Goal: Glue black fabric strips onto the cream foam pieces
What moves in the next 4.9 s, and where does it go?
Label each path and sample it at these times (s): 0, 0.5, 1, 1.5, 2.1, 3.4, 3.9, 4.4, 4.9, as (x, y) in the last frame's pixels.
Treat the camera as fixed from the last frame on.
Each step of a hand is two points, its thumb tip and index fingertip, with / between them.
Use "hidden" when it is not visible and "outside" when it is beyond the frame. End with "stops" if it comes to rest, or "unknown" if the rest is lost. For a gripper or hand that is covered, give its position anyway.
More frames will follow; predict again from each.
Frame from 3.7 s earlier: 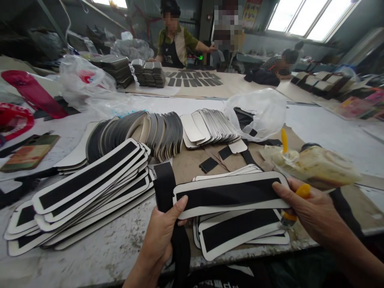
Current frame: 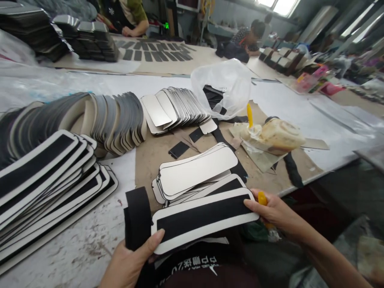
yellow glue brush: (266, 213) (260, 177) (220, 155) (204, 162) (243, 156) (177, 199) (243, 163) (183, 166) (180, 168)
bundle of black fabric strips: (138, 227) (127, 219) (146, 188) (145, 189) (145, 189) (139, 215) (143, 237) (141, 191) (145, 185)
cream foam piece: (205, 218) (209, 201) stops
black fabric strip: (205, 218) (208, 199) stops
black fabric strip: hidden hidden hidden hidden hidden (154, 181) (246, 174) (197, 176) (197, 174)
left hand: (165, 226)/(159, 228) (155, 213)/(150, 221) (166, 184)/(163, 192) (164, 184)/(160, 183) (165, 190)/(159, 204) (161, 205)/(171, 232) (163, 227)/(165, 250) (162, 183)/(158, 188) (166, 178)/(159, 186)
right hand: (245, 199)/(245, 204) (250, 176)/(250, 174) (239, 132)/(218, 150) (200, 154)/(204, 158) (238, 154)/(238, 154) (141, 196)/(162, 202) (221, 146)/(219, 156) (176, 177)/(188, 177) (175, 176)/(186, 176)

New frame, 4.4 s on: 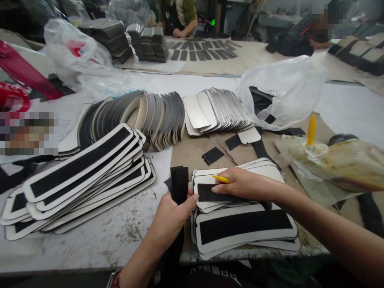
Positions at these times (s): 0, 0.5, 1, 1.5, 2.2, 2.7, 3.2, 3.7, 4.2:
yellow glue brush: (223, 179) (218, 179) (217, 179) (231, 181) (274, 172) (270, 174) (269, 174) (280, 171) (331, 202)
bundle of black fabric strips: (179, 194) (183, 190) (184, 187) (184, 186) (180, 189) (187, 191) (180, 188) (168, 190) (158, 196)
cream foam piece: (238, 188) (238, 188) (238, 188) (238, 188) (238, 188) (238, 188) (239, 189) (233, 189) (235, 196)
black fabric strip: (240, 196) (238, 193) (239, 195) (235, 191) (233, 187) (236, 188) (232, 189) (226, 188) (230, 193)
left hand: (200, 193)/(194, 196) (203, 188)/(195, 193) (205, 186)/(196, 187) (203, 186)/(194, 184) (203, 188)/(192, 190) (209, 189)/(195, 188) (208, 188)/(192, 189) (198, 188)/(182, 187) (187, 190)/(175, 187)
right hand: (215, 189)/(227, 194) (212, 187)/(224, 191) (213, 187)/(221, 192) (230, 189)/(237, 190) (264, 173)/(272, 176) (262, 174)/(268, 175) (261, 173)/(269, 176) (269, 172)/(279, 174) (297, 176)/(302, 190)

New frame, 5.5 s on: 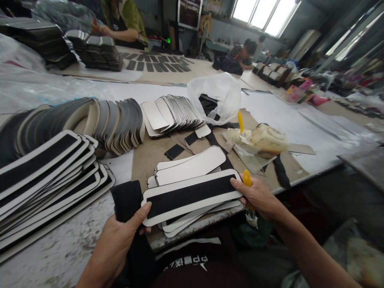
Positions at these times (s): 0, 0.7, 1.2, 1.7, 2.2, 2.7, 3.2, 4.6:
yellow glue brush: (249, 198) (255, 206) (251, 198) (262, 163) (198, 158) (218, 152) (216, 164) (243, 158)
bundle of black fabric strips: (130, 214) (139, 220) (133, 219) (143, 189) (145, 189) (144, 188) (145, 187) (132, 191)
cream foam piece: (193, 197) (203, 202) (204, 203) (201, 200) stops
black fabric strip: (192, 196) (202, 201) (203, 202) (197, 200) stops
left hand: (154, 203)/(148, 205) (160, 209)/(154, 216) (156, 205)/(155, 223) (164, 184)/(160, 192) (162, 182)/(162, 199) (161, 182)/(162, 199) (161, 183)/(163, 200) (155, 183)/(154, 201)
right hand: (230, 180)/(239, 191) (241, 186)/(246, 196) (231, 187)/(243, 195) (250, 160)/(248, 161) (201, 146)/(200, 155) (214, 148)/(217, 153) (212, 164)/(208, 164) (235, 155)/(232, 156)

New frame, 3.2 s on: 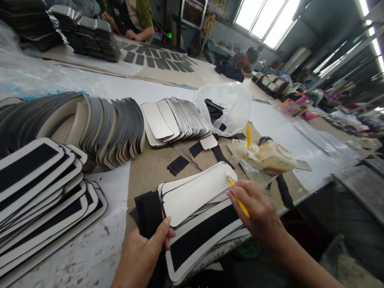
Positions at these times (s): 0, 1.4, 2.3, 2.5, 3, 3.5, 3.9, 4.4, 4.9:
yellow glue brush: (238, 197) (283, 203) (202, 260) (207, 270) (230, 243) (186, 192) (171, 190) (177, 195) (228, 177)
bundle of black fabric strips: (148, 219) (135, 234) (139, 284) (147, 287) outside (125, 233) (133, 220) (136, 217) (134, 216)
black fabric strip: hidden hidden hidden hidden (214, 244) (205, 221) (193, 209) (192, 211) (196, 198)
left hand: (170, 216)/(170, 235) (165, 221)/(163, 245) (176, 267)/outside (182, 275)/outside outside (153, 218)/(151, 226) (153, 215)/(148, 237) (161, 208)/(155, 221) (161, 211)/(151, 224)
right hand: (233, 195)/(228, 195) (272, 197)/(267, 196) (151, 267)/(168, 260) (157, 273)/(180, 269) (216, 205)/(213, 208) (174, 210)/(187, 211) (162, 204)/(173, 205) (177, 208)/(183, 203) (221, 181)/(225, 181)

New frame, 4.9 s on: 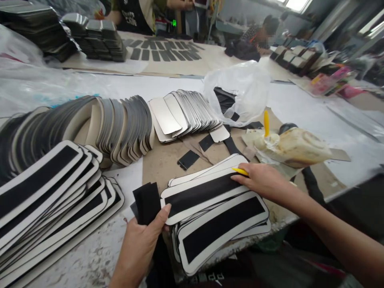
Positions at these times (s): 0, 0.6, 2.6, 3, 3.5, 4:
yellow glue brush: (241, 171) (236, 173) (300, 212) (301, 222) (301, 238) (292, 239)
bundle of black fabric strips: (146, 210) (147, 208) (141, 249) (140, 243) (153, 260) (155, 254)
cream foam piece: (208, 194) (204, 193) (226, 218) (222, 225) (234, 238) (229, 233)
black fabric strip: (206, 193) (203, 193) (223, 213) (218, 220) (230, 233) (226, 230)
left hand: (171, 206)/(163, 217) (175, 206)/(162, 212) (168, 234)/(167, 231) (172, 231)/(164, 213) (179, 251)/(174, 250) (178, 245)/(172, 250)
right hand: (234, 176)/(239, 175) (231, 177)/(237, 176) (276, 194)/(279, 202) (272, 202)/(281, 210) (280, 215)/(283, 222) (267, 219)/(276, 228)

